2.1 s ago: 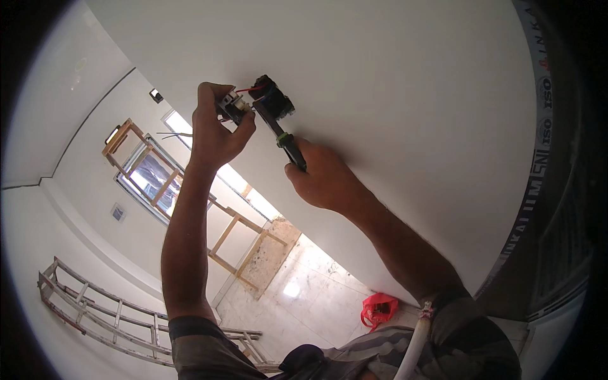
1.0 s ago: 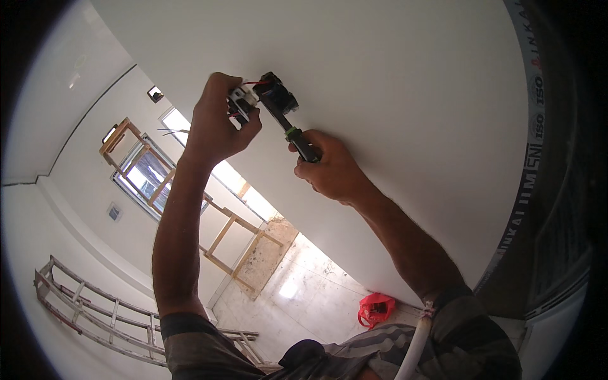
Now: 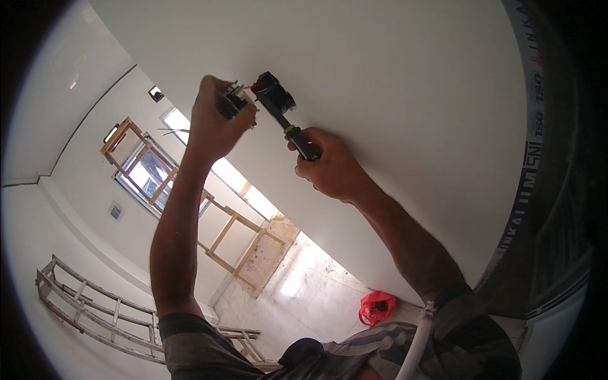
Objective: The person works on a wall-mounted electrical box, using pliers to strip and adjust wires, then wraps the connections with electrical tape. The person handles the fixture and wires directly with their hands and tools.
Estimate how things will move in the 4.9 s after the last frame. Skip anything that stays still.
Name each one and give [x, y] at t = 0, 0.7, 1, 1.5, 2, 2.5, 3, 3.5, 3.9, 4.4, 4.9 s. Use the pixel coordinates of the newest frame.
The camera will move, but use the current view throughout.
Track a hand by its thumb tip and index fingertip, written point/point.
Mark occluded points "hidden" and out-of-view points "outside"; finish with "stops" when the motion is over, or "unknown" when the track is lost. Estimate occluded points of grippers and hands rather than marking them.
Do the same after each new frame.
black and green pliers: [292, 132] [288, 145] [288, 134] [288, 135] [291, 127] [293, 137] [292, 134] [288, 138] [286, 138] [283, 140] [280, 142]
metal-framed switch mechanism: [235, 101] [230, 114] [234, 107] [232, 107] [198, 136] [231, 142] [235, 122] [236, 119] [235, 116] [232, 115] [232, 111]
left hand: [249, 108]/[234, 96] [248, 117]/[227, 103] [244, 109]/[234, 98] [242, 113]/[229, 99] [209, 144]/[196, 124] [245, 154]/[228, 123] [252, 131]/[221, 94] [252, 128]/[223, 98] [252, 126]/[223, 97] [251, 123]/[219, 101] [249, 118]/[221, 94]

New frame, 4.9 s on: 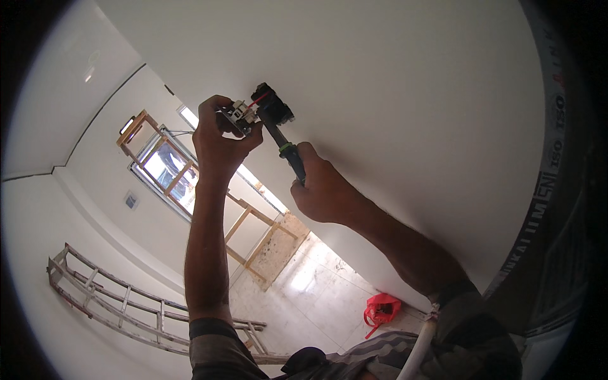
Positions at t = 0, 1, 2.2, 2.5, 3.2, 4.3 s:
black and green pliers: [287, 150] [300, 145] [305, 140] [309, 142] [294, 139] [283, 149]
left hand: [256, 125]/[227, 101] [274, 141]/[241, 114] [265, 137]/[226, 102] [263, 138]/[224, 106] [263, 139]/[222, 102] [258, 144]/[216, 100]
right hand: [299, 183]/[295, 158] [316, 177]/[323, 178] [323, 170]/[333, 169] [326, 172]/[335, 172] [306, 168]/[315, 170] [284, 177]/[294, 156]

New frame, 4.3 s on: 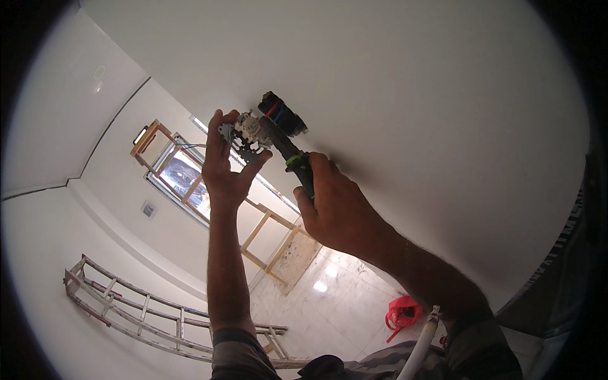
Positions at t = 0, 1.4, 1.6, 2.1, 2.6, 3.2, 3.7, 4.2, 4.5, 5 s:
black and green pliers: [296, 161] [314, 150] [314, 152] [319, 147] [318, 149] [320, 148] [323, 149] [314, 165] [314, 162] [309, 170]
metal-framed switch mechanism: [247, 135] [258, 128] [259, 129] [259, 127] [264, 121] [265, 118] [258, 129] [252, 122] stops
left hand: [270, 155]/[221, 111] [277, 151]/[229, 91] [278, 151]/[231, 91] [280, 140]/[231, 89] [230, 108]/[255, 97] [236, 101]/[241, 82] [278, 137]/[227, 88] [266, 142]/[231, 93] [264, 139]/[230, 93] [236, 116]/[235, 99]
right hand: [300, 191]/[309, 168] [330, 186]/[337, 170] [329, 185]/[337, 170] [332, 184]/[341, 178] [334, 184]/[341, 181] [331, 185]/[337, 173] [329, 182]/[342, 187] [324, 196]/[331, 198] [319, 197]/[314, 189] [308, 197]/[311, 178]

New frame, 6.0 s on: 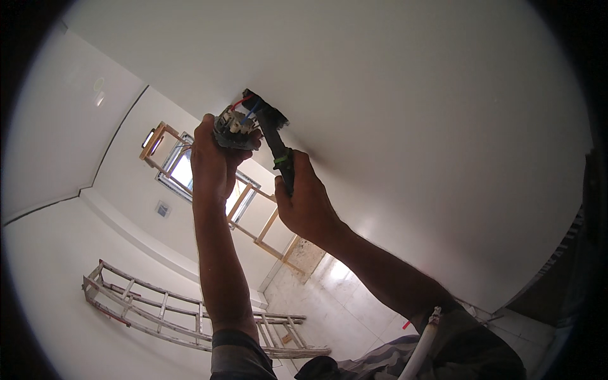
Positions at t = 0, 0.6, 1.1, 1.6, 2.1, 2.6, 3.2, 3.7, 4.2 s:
black and green pliers: [282, 160] [286, 162] [289, 167] [300, 163] [305, 165] [309, 162] [318, 156] [386, 227] [415, 264]
left hand: [204, 114]/[239, 115] [204, 113]/[243, 116] [207, 122]/[240, 118] [215, 122]/[232, 113] [217, 125]/[224, 108] [241, 120]/[236, 100] [237, 124]/[223, 104] [268, 118]/[237, 101] [289, 111]/[228, 79]
right hand: [279, 182]/[285, 156] [283, 182]/[290, 159] [289, 194]/[294, 172] [300, 192]/[303, 172] [312, 197]/[309, 177] [320, 195]/[313, 179] [314, 191]/[316, 174] [378, 256]/[377, 229] [404, 286]/[409, 264]

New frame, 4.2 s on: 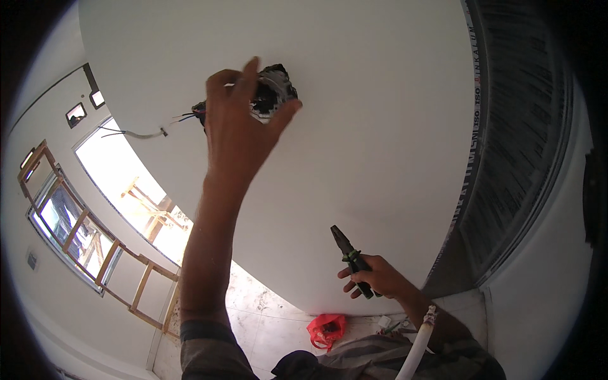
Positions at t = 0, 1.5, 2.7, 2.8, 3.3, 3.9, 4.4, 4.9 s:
black and green pliers: [352, 257] [394, 309] outside outside outside outside outside outside
metal-framed switch mechanism: [270, 96] [256, 86] stops
lit cigarette: [419, 345] [419, 345] [419, 345] [419, 345] outside [334, 327] [320, 368] outside
left hand: [294, 106]/[256, 62] [320, 247]/[314, 235] [355, 353]/[355, 348] outside unknown
right hand: [353, 277]/[344, 263] [390, 322]/[389, 319] outside outside outside outside outside outside

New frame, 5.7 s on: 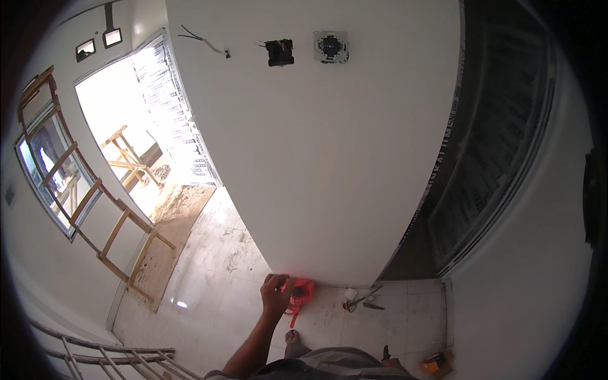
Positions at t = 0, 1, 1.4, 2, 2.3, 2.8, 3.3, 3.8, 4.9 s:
black and green pliers: [386, 355] [355, 325] [352, 295] [344, 233] [365, 300] [343, 326] stops
lit cigarette: [286, 283] [299, 282] [297, 285] [306, 285] [306, 285] [285, 274] [276, 216] hidden [270, 275]
left hand: [292, 281]/[287, 279] [202, 216]/[175, 208] [218, 198]/[195, 192] [263, 186]/[259, 181] [256, 183]/[251, 178] [238, 210]/[208, 204] [267, 174]/[255, 170] [262, 298]/[261, 301] [270, 271]/[270, 267]
right hand: [380, 367]/[382, 364] [344, 328]/[344, 330] [349, 296]/[350, 299] [338, 243]/[337, 240] [338, 302]/[342, 302] [332, 330]/[342, 333] [334, 331]/[343, 329] [329, 333]/[339, 338] [339, 334]/[346, 329]

